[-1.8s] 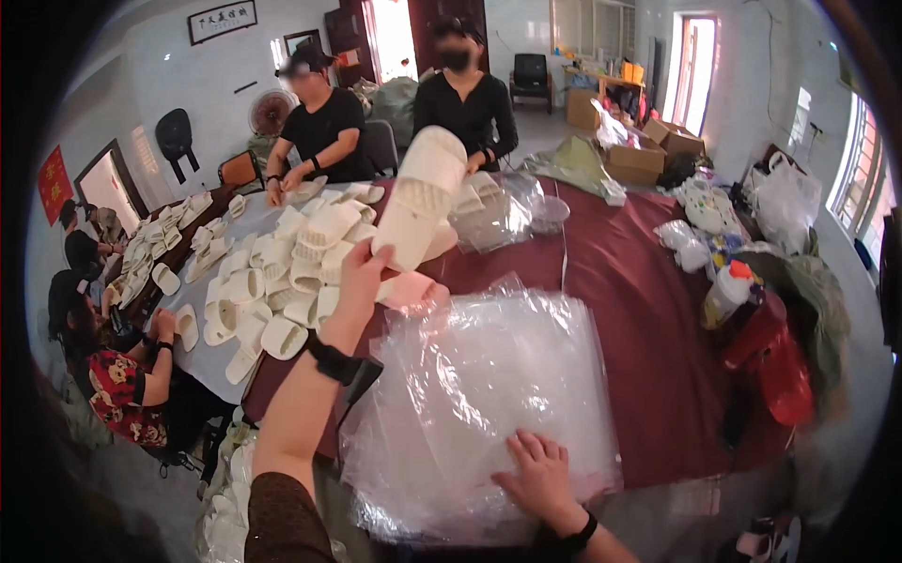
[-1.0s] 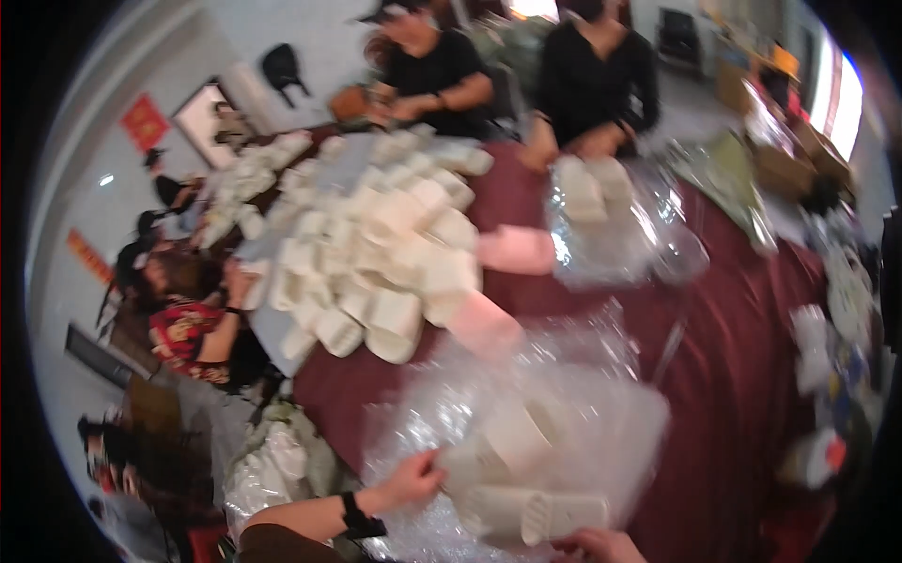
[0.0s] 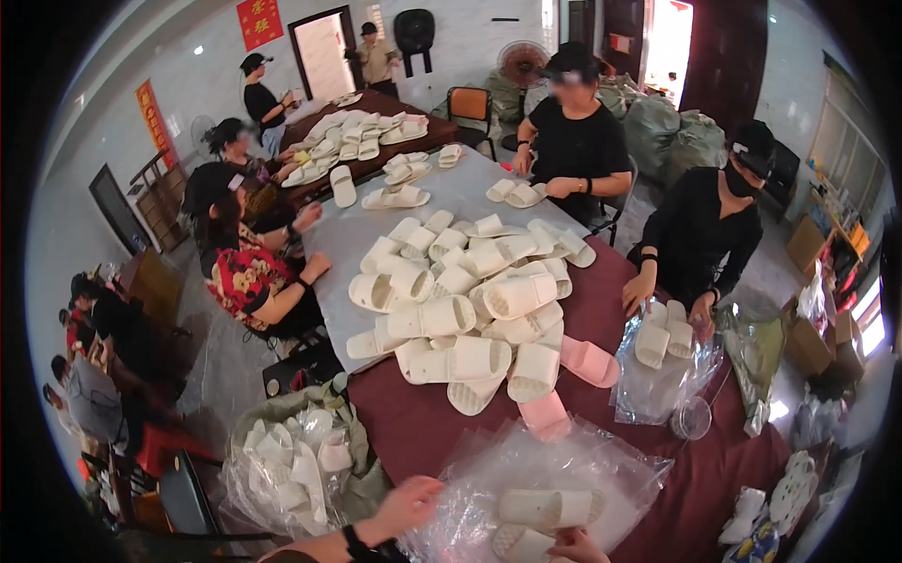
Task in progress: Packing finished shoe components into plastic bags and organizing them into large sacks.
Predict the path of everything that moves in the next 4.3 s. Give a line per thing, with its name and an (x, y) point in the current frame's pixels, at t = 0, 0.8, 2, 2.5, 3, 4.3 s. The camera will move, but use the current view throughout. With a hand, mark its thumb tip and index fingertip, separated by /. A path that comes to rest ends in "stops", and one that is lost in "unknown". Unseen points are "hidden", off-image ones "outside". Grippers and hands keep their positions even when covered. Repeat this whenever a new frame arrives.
pair of white slippers in a clear bag: hidden hidden hidden (347, 524) (337, 540) (283, 467)
left hand: (434, 504)/(438, 490) outside unknown
right hand: (550, 550)/(559, 530) (567, 537)/(572, 520) (581, 517)/(598, 499) (350, 519)/(371, 488) (382, 557)/(397, 547) (312, 491)/(308, 489)

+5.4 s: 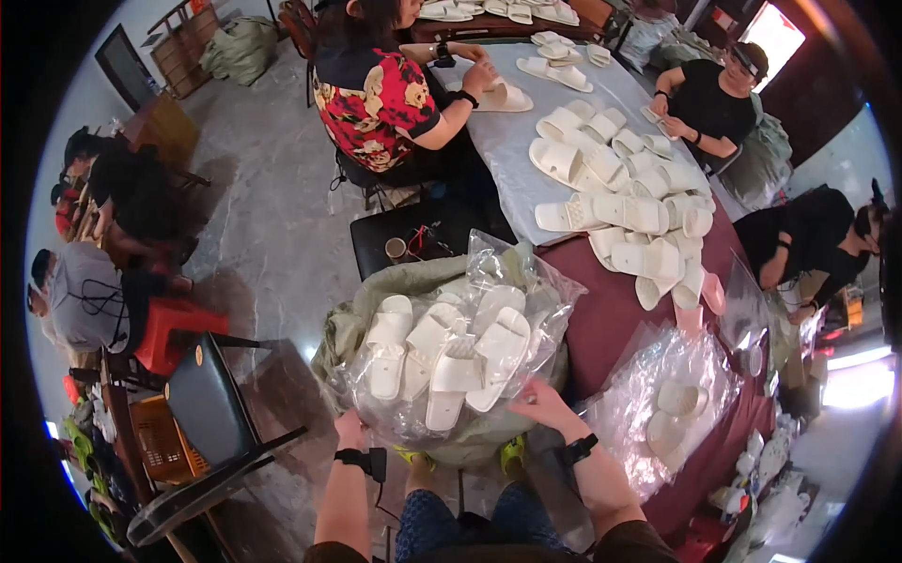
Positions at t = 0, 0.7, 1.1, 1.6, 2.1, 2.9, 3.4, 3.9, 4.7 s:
pair of white slippers in a clear bag: (474, 373) (474, 373) (474, 373) (474, 373) (474, 373) (474, 373) (474, 373) (474, 373) (476, 400)
large green woven sack of slippers: (444, 359) (436, 373) (441, 370) (444, 372) (449, 368) (446, 374) (446, 370) (444, 379) (454, 375)
green bottle with pale lid: (519, 262) (514, 263) (517, 262) (503, 226) (477, 218) (459, 220) (470, 218) stops
left hand: (353, 408)/(351, 404) (351, 461)/(359, 453) (357, 452)/(364, 439) (363, 451)/(367, 440) (371, 456)/(370, 447) (372, 460)/(374, 455) (362, 450)/(354, 446) (306, 466)/(311, 456) (360, 464)/(330, 443)
right hand: (514, 402)/(520, 388) (498, 286)/(519, 275) (516, 256)/(515, 267) (504, 203)/(507, 210) (475, 198)/(484, 196) (467, 220)/(466, 208) (542, 291)/(555, 281) (579, 281)/(576, 288) (493, 368)/(513, 329)

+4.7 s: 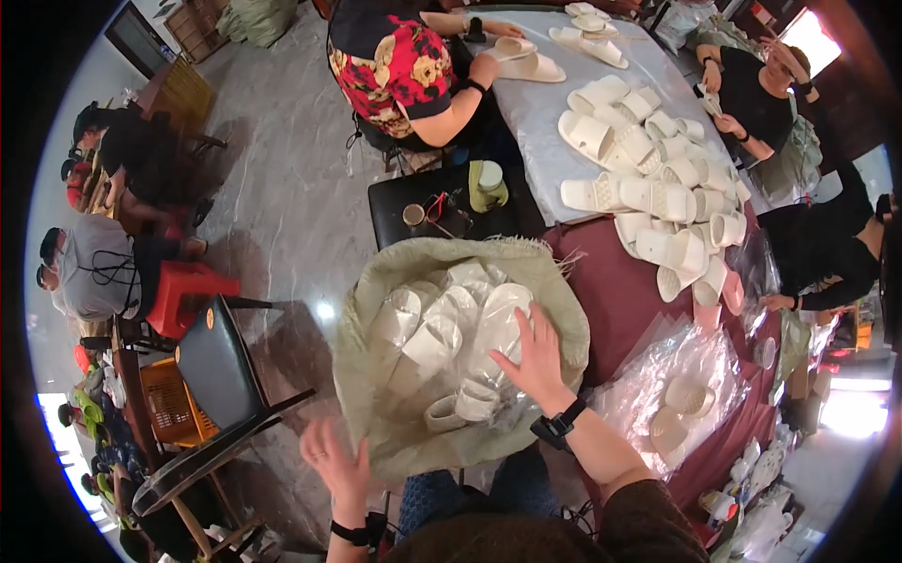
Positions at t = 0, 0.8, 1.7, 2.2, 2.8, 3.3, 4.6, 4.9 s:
large green woven sack of slippers: (458, 355) (452, 371) (442, 356) (462, 386) (460, 389) (474, 406) (449, 421) (444, 421)
left hand: (358, 442)/(328, 421) (416, 539)/(432, 536) (314, 376)/(312, 362) (332, 476)/(335, 465) (366, 450)/(357, 448) (373, 453)/(377, 446) (342, 476)/(347, 470) (450, 461)/(460, 456)
right hand: (500, 350)/(524, 311) (461, 404)/(459, 400) (479, 247)/(480, 243) (570, 384)/(572, 376) (565, 354)/(595, 332) (584, 402)/(581, 396) (518, 451)/(529, 429) (445, 512)/(446, 497)

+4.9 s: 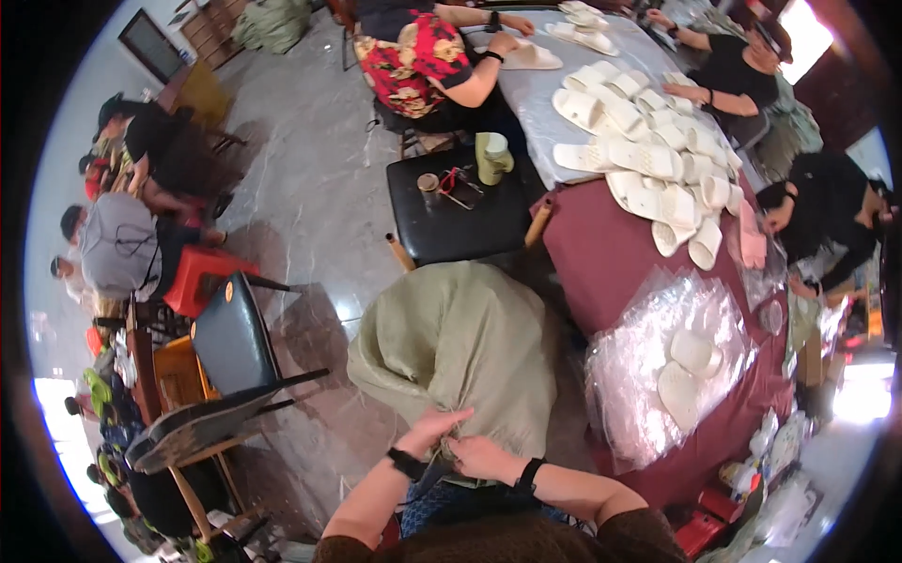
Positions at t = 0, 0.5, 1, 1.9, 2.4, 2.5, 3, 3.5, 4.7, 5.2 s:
large green woven sack of slippers: (454, 366) (434, 389) (309, 424) (249, 407) (213, 360) (201, 346) (219, 270) (224, 224) (226, 119) (218, 54)
left hand: (459, 406)/(469, 406) (405, 468)/(399, 456) (276, 498)/(271, 482) (238, 457)/(243, 450) (213, 391)/(214, 382) (202, 376)/(203, 369) (221, 256)/(221, 254) (215, 235)/(219, 232) (196, 125)/(201, 126) (192, 62)/(196, 63)
right hand: (452, 462)/(454, 448) (428, 405)/(434, 441) (278, 453)/(283, 458) (237, 396)/(242, 404) (222, 325)/(227, 336) (205, 310)/(210, 320) (224, 224)/(233, 228) (253, 206)/(262, 247) (210, 151)/(214, 160) (199, 82)/(197, 90)

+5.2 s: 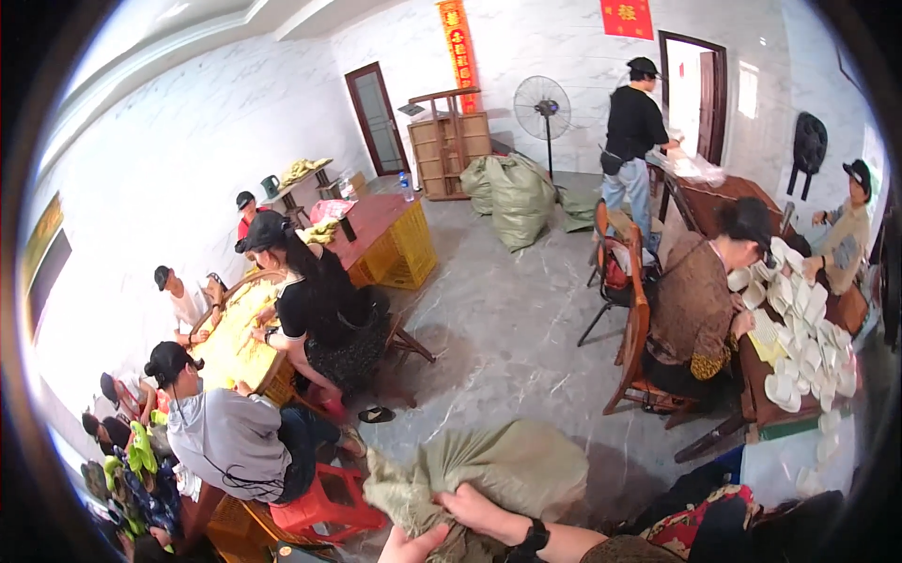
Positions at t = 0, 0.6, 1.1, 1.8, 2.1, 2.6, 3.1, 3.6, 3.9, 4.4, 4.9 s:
large green woven sack of slippers: (486, 481) (462, 364) (461, 346) (473, 271) (495, 235) (493, 199) (525, 182) (536, 176) (541, 186) (543, 214) (548, 225)
left hand: (441, 531)/(443, 508) (485, 380)/(481, 386) (480, 352)/(480, 359) (481, 285)/(479, 292) (490, 242)/(493, 247) (487, 191)/(492, 198) (512, 180)/(514, 185) (517, 169)/(521, 172) (521, 176)/(525, 176) (516, 195)/(521, 193) (524, 196)/(524, 196)
right hand: (432, 496)/(423, 495) (502, 371)/(498, 375) (516, 373)/(515, 379) (520, 298)/(520, 304) (508, 252)/(510, 262) (506, 204)/(511, 213) (524, 190)/(526, 199) (528, 175)/(525, 183) (528, 175)/(521, 181) (520, 222)/(517, 228) (493, 226)/(491, 233)

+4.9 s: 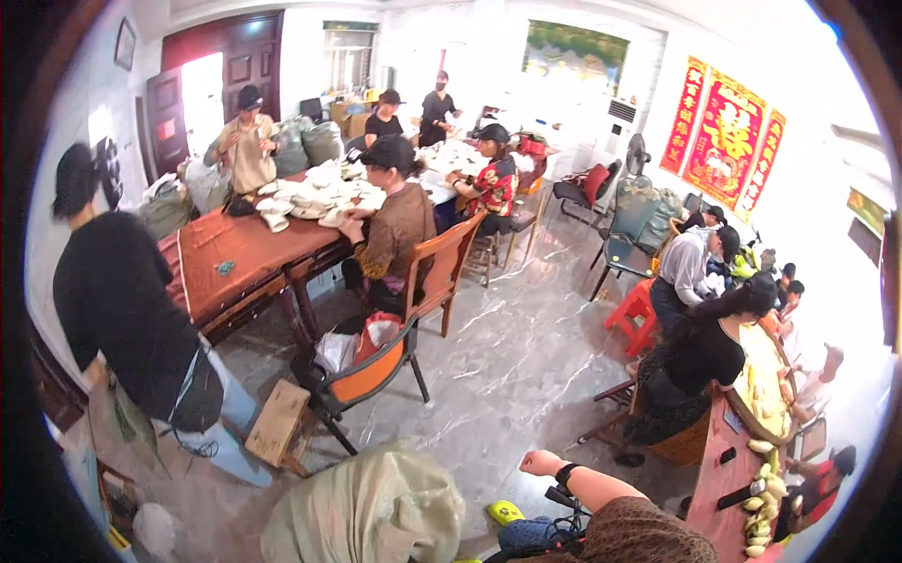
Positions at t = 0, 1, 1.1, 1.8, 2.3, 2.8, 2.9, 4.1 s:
large green woven sack of slippers: (378, 510) hidden hidden hidden hidden hidden hidden (606, 169)
left hand: outside (435, 398)/(423, 410) (438, 389)/(427, 399) (511, 264)/(506, 266) (516, 233)/(514, 236) (578, 190)/(578, 191) (593, 187)/(594, 189) (637, 192)/(634, 196)
right hand: (519, 469)/(522, 466) (591, 365)/(590, 370) (591, 361)/(591, 367) (608, 301)/(608, 308) (602, 249)/(603, 254) (609, 224)/(605, 229) (617, 219)/(610, 222) (600, 201)/(600, 203)

